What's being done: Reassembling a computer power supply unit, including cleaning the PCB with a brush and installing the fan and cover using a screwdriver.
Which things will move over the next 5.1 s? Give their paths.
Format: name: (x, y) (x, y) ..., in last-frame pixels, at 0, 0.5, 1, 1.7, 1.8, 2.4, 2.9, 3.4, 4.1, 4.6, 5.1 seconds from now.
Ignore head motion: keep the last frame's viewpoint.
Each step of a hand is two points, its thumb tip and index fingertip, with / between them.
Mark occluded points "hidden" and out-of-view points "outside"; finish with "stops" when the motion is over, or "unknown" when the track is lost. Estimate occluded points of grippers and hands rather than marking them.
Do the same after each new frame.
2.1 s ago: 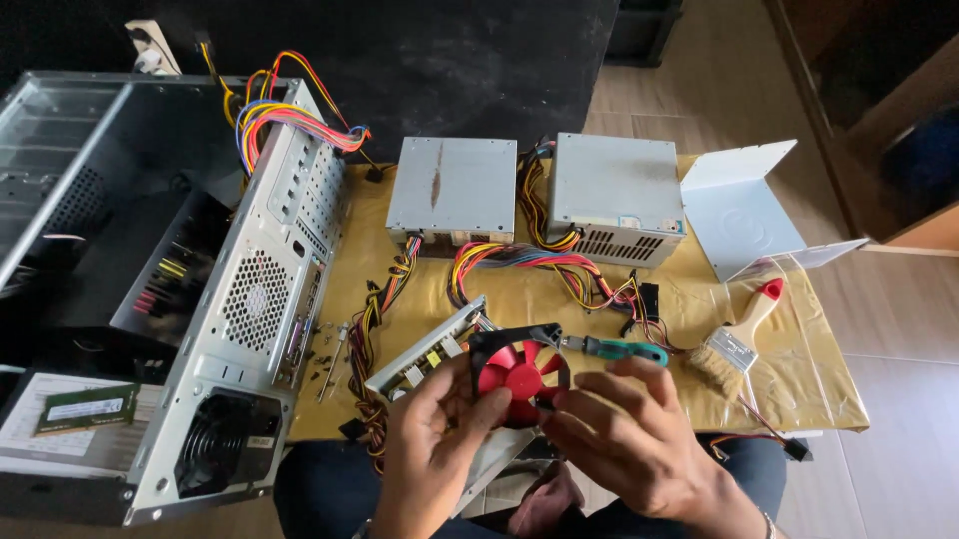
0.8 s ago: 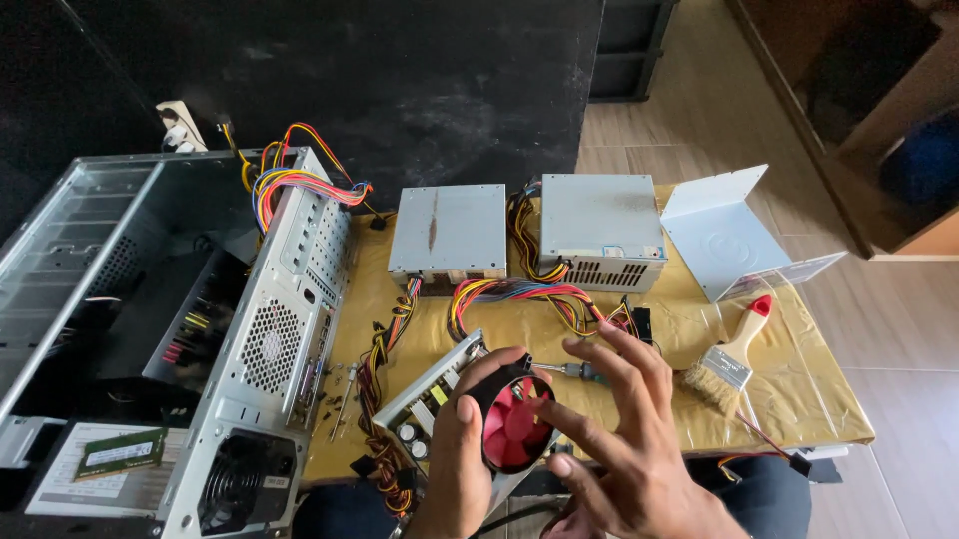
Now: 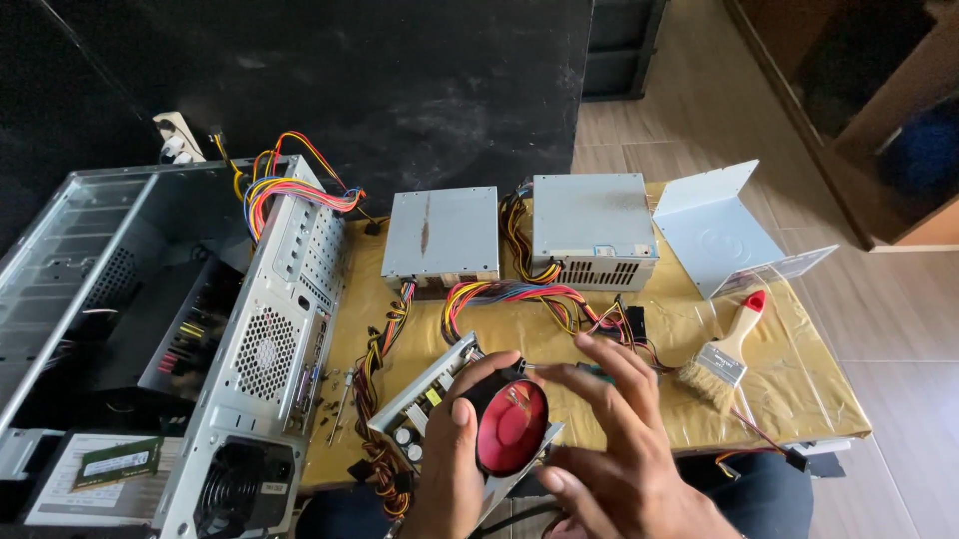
red-bladed cooling fan: (509, 424) (511, 423) (512, 423) (511, 425) (510, 422) (510, 424) (507, 420) (510, 420) (489, 416) (465, 414) (476, 437)
paintbrush with red-tipped handle: (725, 352) (725, 352) (725, 352) (725, 352) (725, 352) (725, 352) (725, 352) (725, 352) (733, 347) (801, 359) (592, 451)
left hand: (460, 403)/(514, 359) (467, 402)/(516, 359) (468, 404)/(515, 357) (467, 404)/(515, 357) (466, 403)/(514, 358) (468, 402)/(516, 358) (462, 397)/(512, 355) (468, 398)/(515, 357) (434, 396)/(488, 355) (397, 403)/(461, 349) (437, 428)/(482, 370)
right hand: (535, 481)/(537, 437) (535, 473)/(523, 433) (540, 466)/(541, 451) (536, 467)/(537, 447) (537, 467)/(535, 443) (543, 462)/(535, 448) (532, 469)/(521, 427) (534, 469)/(518, 422) (689, 370)/(753, 333) (745, 379)/(777, 372) (519, 463)/(525, 430)

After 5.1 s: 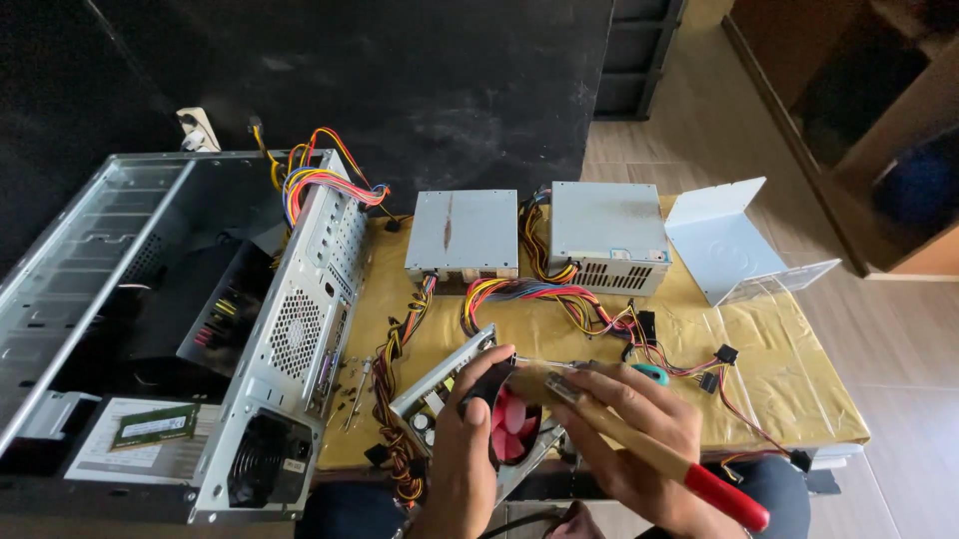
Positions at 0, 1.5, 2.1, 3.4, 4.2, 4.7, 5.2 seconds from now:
red-bladed cooling fan: (509, 418) (530, 434) (527, 439) (517, 424) (513, 426) (429, 423) (434, 423)
paintbrush with red-tipped handle: (622, 434) (640, 460) (638, 460) (681, 463) (658, 510) (799, 429) (768, 383)
left hand: (477, 403)/(513, 357) (488, 411)/(522, 367) (484, 413)/(520, 365) (467, 404)/(511, 361) (463, 405)/(504, 360) (384, 418)/(408, 374) (376, 447)/(389, 376)
right hand: (552, 442)/(559, 410) (563, 477)/(552, 446) (567, 472)/(548, 446) (621, 527)/(583, 498) (583, 533)/(585, 518) (729, 406)/(730, 393) (787, 407)/(789, 350)

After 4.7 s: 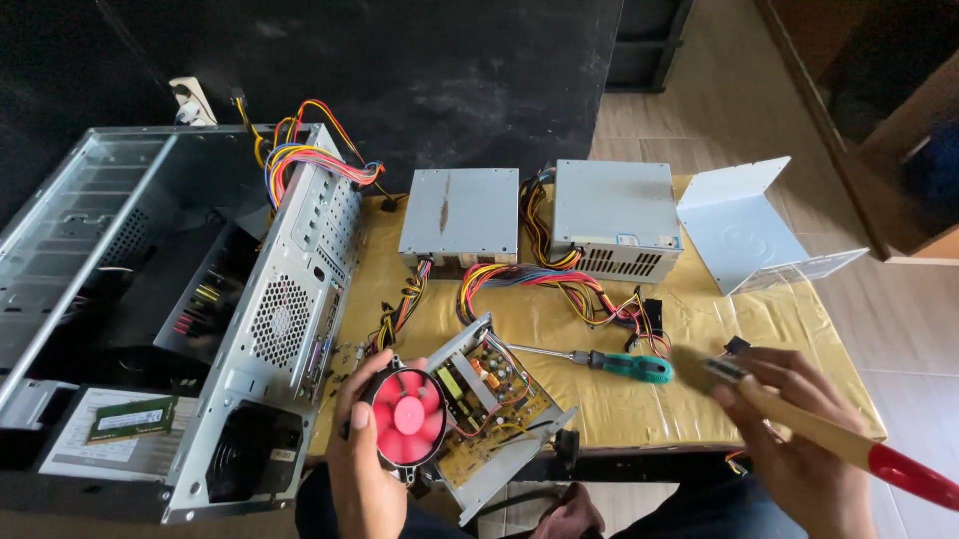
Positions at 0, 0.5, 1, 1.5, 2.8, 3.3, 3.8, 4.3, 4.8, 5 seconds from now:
red-bladed cooling fan: (408, 416) (408, 420) (428, 405) (396, 414) (423, 383) (426, 374) stops
paintbrush with red-tipped handle: (794, 419) (762, 368) (743, 355) stops
open power supply with cables: (482, 412) (482, 412) (482, 412) (482, 412) (499, 426) (488, 419) (468, 422) (448, 399) (436, 404) (436, 404)
left hand: (364, 407)/(392, 360) (353, 439)/(369, 364) (402, 431)/(405, 369) (402, 432)/(403, 379) (446, 385)/(420, 357) (456, 388)/(432, 358) (484, 513)/(411, 415) (428, 488)/(397, 407) (412, 498)/(386, 430) (425, 493)/(398, 431)
right hand: (723, 395)/(724, 382) (781, 393)/(786, 336) (711, 402)/(730, 354) (588, 457)/(582, 405) (553, 453)/(544, 418) (553, 464)/(543, 408) (552, 467)/(553, 403) (576, 453)/(569, 403) (743, 327)/(753, 278) (760, 285)/(756, 262)

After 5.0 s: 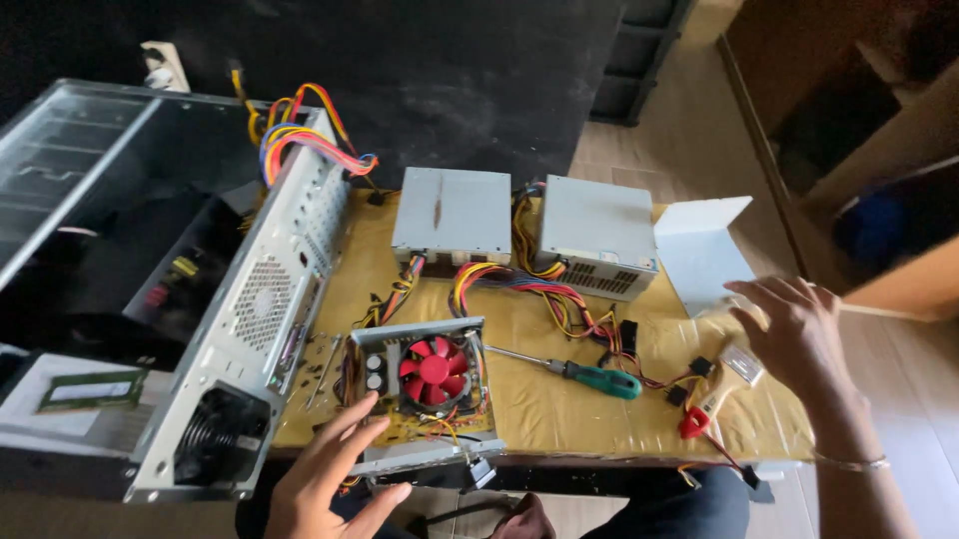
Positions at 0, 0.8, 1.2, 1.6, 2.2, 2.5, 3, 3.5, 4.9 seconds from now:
U-shaped metal cover: (707, 260) (509, 339) (388, 375) (413, 369) (307, 331) (278, 344) (359, 364) (379, 379) (372, 389)
open power supply with cables: (423, 398) (377, 399) (360, 432) (360, 432) (360, 432) (360, 432) (429, 421) (455, 413) (454, 429)
left hand: (403, 490)/(382, 424) (397, 470)/(364, 420) (382, 463)/(314, 414) (342, 407)/(328, 373) (177, 410)/(175, 367) (170, 431)/(183, 381) (258, 428)/(251, 422) (327, 425)/(297, 413) (312, 426)/(278, 409)
right hand: (736, 310)/(735, 289) (604, 399)/(597, 386) (475, 406)/(448, 400) (520, 430)/(516, 381) (523, 450)/(520, 409) (459, 489)/(462, 427) (459, 483)/(470, 425) (703, 373)/(730, 356) (577, 395)/(596, 363)

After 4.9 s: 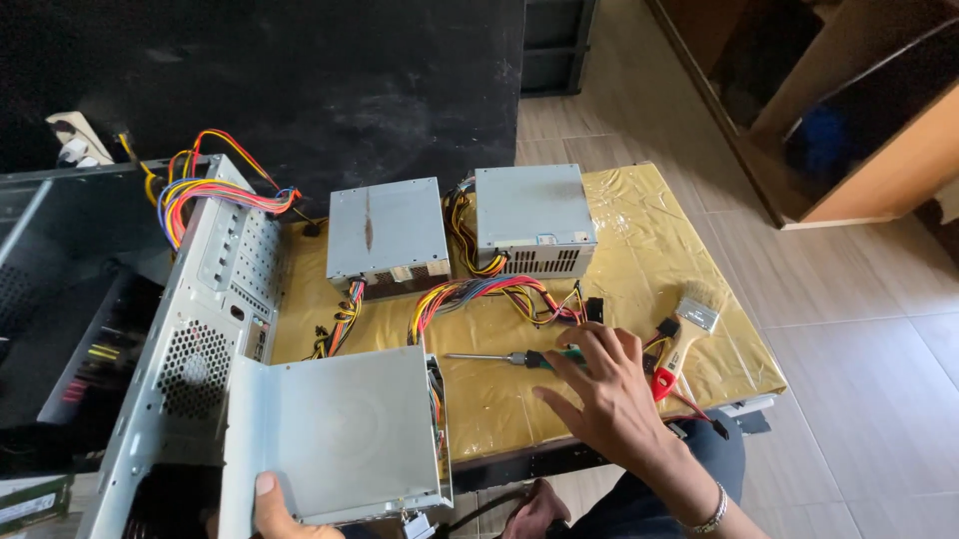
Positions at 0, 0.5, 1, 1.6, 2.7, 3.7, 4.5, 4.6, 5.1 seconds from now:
red-bladed cooling fan: hidden (379, 412) (385, 363) (570, 203) hidden hidden hidden hidden hidden
paintbrush with red-tipped handle: (686, 332) (686, 332) (686, 332) (686, 332) (686, 332) (699, 388) (729, 330) (769, 306) (824, 168)
U-shaped metal cover: (337, 431) (253, 446) (219, 385) (412, 130) (675, 161) (687, 199) (662, 196) (661, 204) (652, 255)
open power supply with cables: (412, 457) (380, 451) (383, 426) (542, 271) (699, 245) (705, 260) (682, 264) (681, 273) (668, 317)
left hand: (279, 484)/(243, 474) (536, 492)/(546, 513) (129, 468)/(47, 456) (331, 169)/(322, 140) (626, 172)/(629, 157) (640, 192)/(643, 193) (609, 189)/(618, 190) (604, 203)/(612, 206) (598, 266)/(597, 260)
right hand: (535, 391)/(547, 356) (616, 375)/(628, 349) (598, 387)/(615, 354) (634, 376)/(625, 335) (657, 359)/(677, 316) (674, 388)/(688, 367) (739, 337)/(734, 323) (747, 328)/(751, 310) (781, 174)/(792, 174)

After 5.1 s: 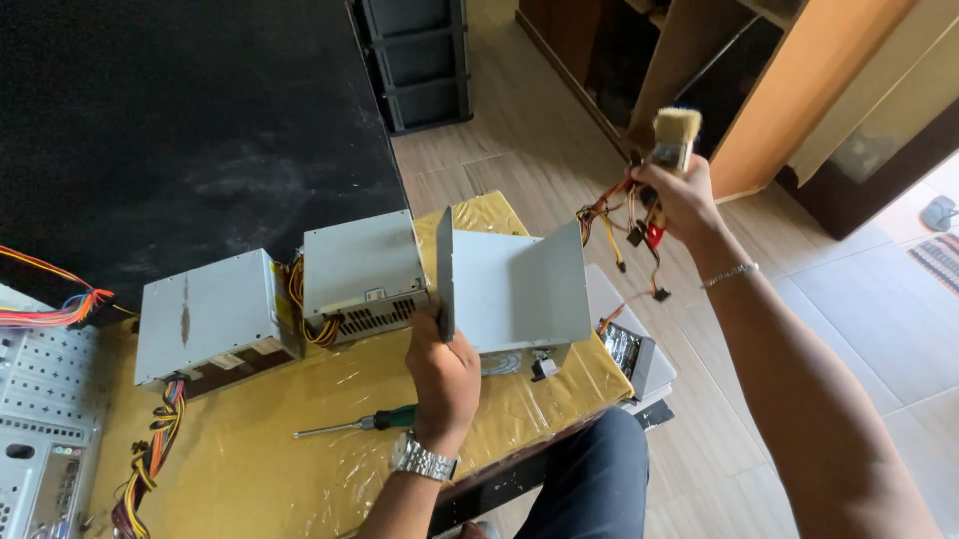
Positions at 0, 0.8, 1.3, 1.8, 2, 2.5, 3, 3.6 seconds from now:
paintbrush with red-tipped handle: (670, 162) (422, 302) (648, 367) (635, 338) (620, 304) (582, 256) (588, 283) (613, 279)
U-shaped metal cover: (509, 287) (567, 258) (529, 295) (542, 276) (531, 259) (511, 243) (524, 233) (524, 233)
open power supply with cables: (517, 359) (523, 347) (499, 346) (500, 333) (500, 322) (499, 308) (495, 300) (495, 300)
left hand: (446, 314)/(447, 307) (476, 328)/(471, 339) (474, 348)/(469, 349) (488, 362)/(480, 347) (490, 345)/(479, 341) (487, 338)/(483, 335) (400, 326)/(390, 304) (404, 337)/(401, 194)
right hand: (634, 175)/(644, 172) (450, 309)/(456, 296) (603, 347)/(621, 328) (595, 363)/(597, 360) (584, 329)/(598, 305) (565, 285)/(577, 265) (575, 311)/(597, 246) (588, 311)/(611, 246)

